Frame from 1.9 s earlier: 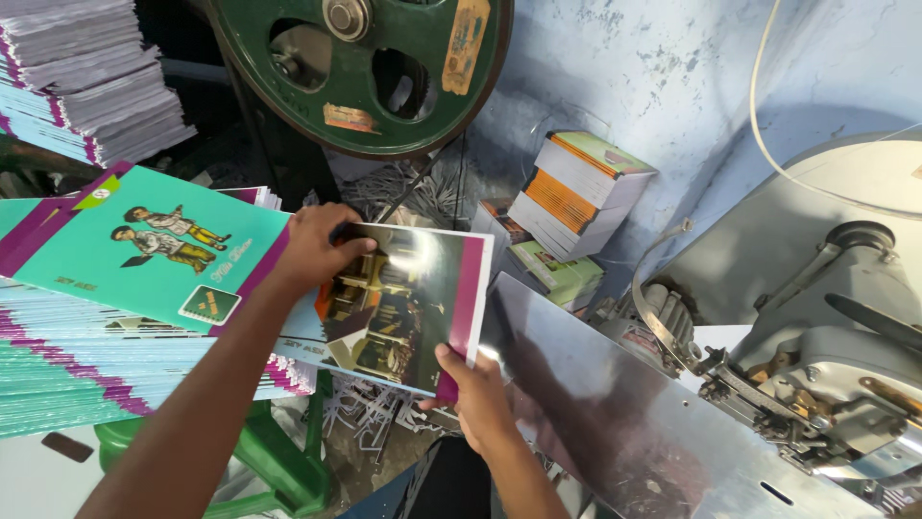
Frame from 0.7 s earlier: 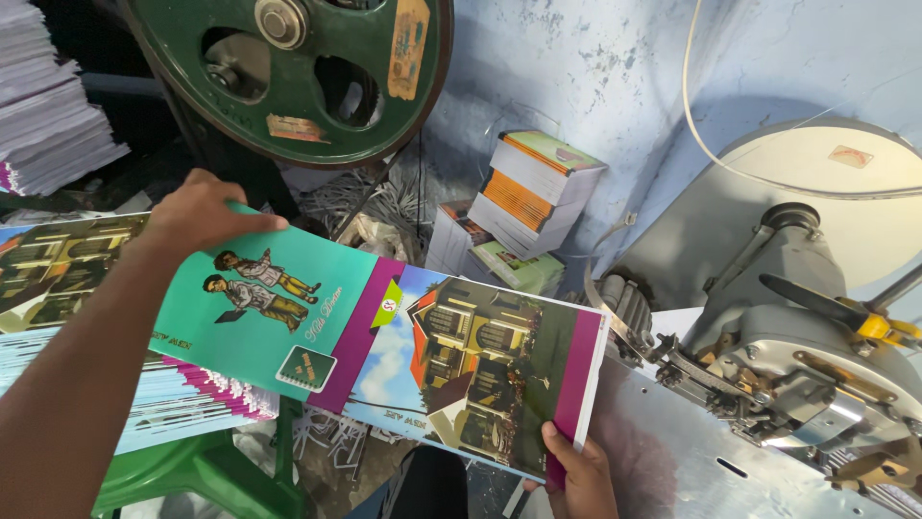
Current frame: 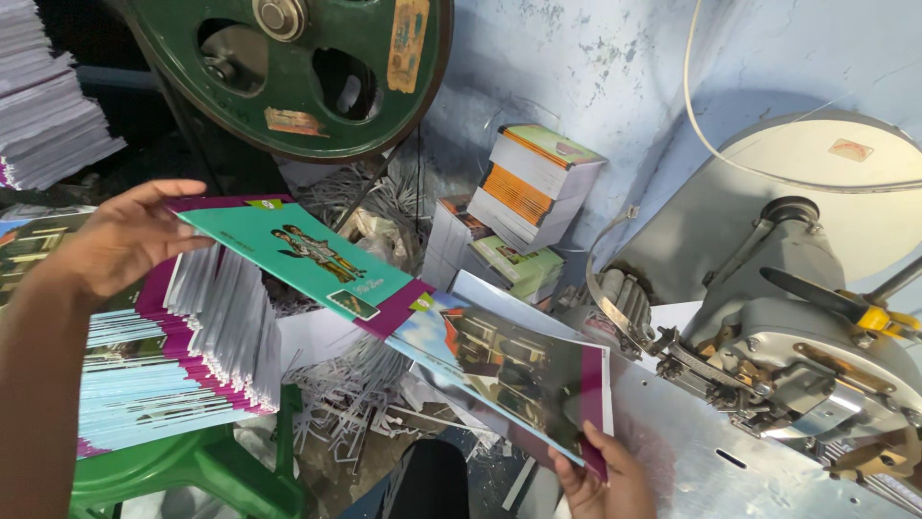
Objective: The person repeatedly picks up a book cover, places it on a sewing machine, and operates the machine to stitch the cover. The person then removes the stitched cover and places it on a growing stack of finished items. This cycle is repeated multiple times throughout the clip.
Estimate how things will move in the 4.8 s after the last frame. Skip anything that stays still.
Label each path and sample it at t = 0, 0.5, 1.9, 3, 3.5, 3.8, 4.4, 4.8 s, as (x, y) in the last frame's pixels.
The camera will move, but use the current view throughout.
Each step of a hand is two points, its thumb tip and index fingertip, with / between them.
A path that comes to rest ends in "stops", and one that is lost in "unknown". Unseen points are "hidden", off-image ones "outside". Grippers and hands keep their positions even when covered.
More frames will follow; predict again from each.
teal and light-blue book cover with pages: (395, 314) (393, 318) (381, 279) (371, 258) (366, 262) (358, 265) (373, 284) (412, 311)
left hand: (185, 222)/(200, 192) (227, 211)/(226, 186) (226, 173)/(224, 152) (214, 138)/(213, 122) (209, 153)/(207, 135) (198, 172)/(199, 155) (229, 181)/(229, 162) (301, 198)/(304, 181)
right hand: (593, 424)/(571, 421) (602, 455)/(597, 433) (569, 365)/(562, 340) (548, 355)/(534, 322) (546, 335)/(521, 316) (542, 325)/(518, 306) (549, 342)/(535, 332) (568, 380)/(576, 396)

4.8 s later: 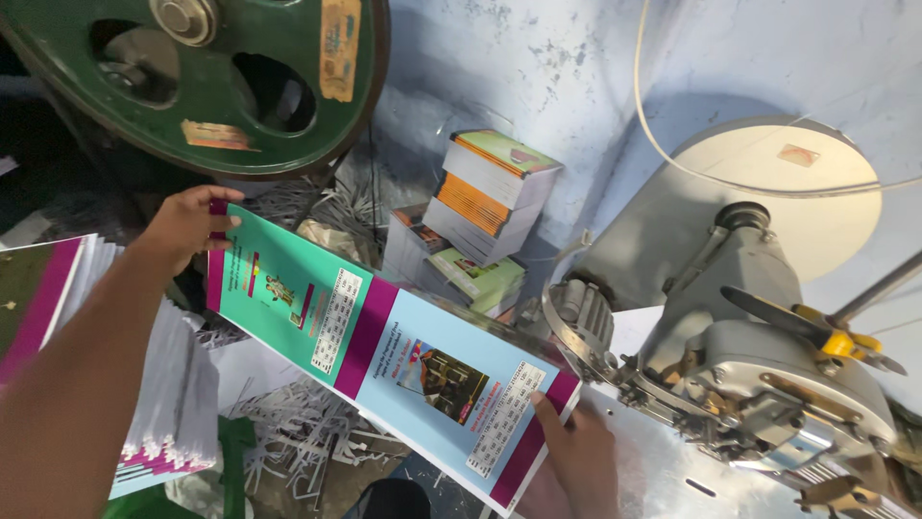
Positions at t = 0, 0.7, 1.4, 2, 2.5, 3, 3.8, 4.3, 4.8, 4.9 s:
teal and light-blue book cover with pages: (369, 339) (433, 383) (484, 410) (501, 414) (505, 417) (519, 424) (565, 450) (572, 456) (615, 480) (618, 482)
left hand: (238, 222)/(240, 202) (324, 262)/(335, 249) (367, 285)/(375, 270) (381, 288)/(390, 275) (383, 290)/(392, 276) (396, 297)/(397, 281) (431, 322)/(433, 297) (435, 324)/(438, 297) (468, 344)/(470, 317) (472, 345)/(474, 317)
right hand: (539, 401)/(549, 414) (610, 461)/(638, 487) (668, 488)/(743, 451) (688, 499)/(742, 443) (696, 497)/(751, 443) (680, 486)/(743, 440) (720, 507)/(776, 474) (723, 500)/(783, 479) (699, 491)/(744, 453) (704, 496)/(748, 455)

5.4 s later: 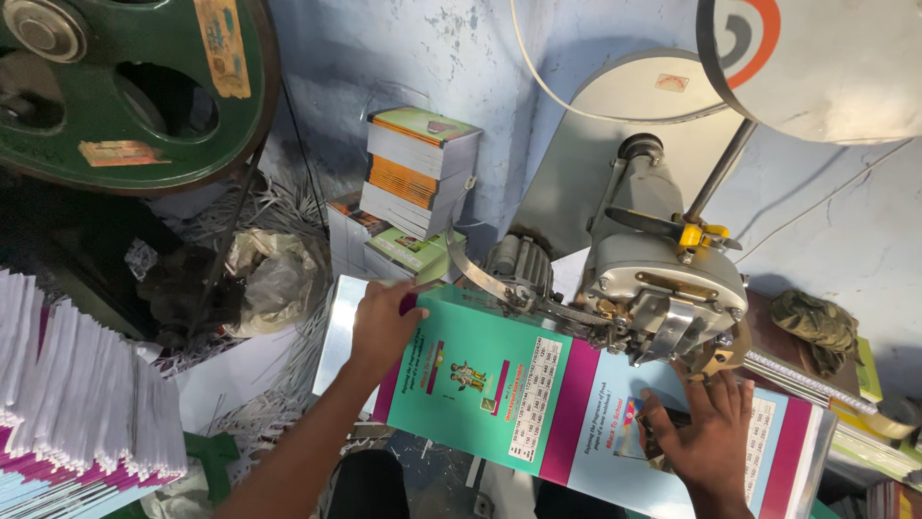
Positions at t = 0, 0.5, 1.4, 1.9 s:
teal and light-blue book cover with pages: (572, 411) (613, 427) (645, 434) (683, 444)
left hand: (424, 314)/(412, 277) (442, 339)/(448, 316) (471, 350)/(479, 325) (496, 366)/(515, 337)
right hand: (646, 405)/(679, 362) (609, 401)/(656, 361) (634, 410)/(682, 362) (616, 407)/(661, 360)

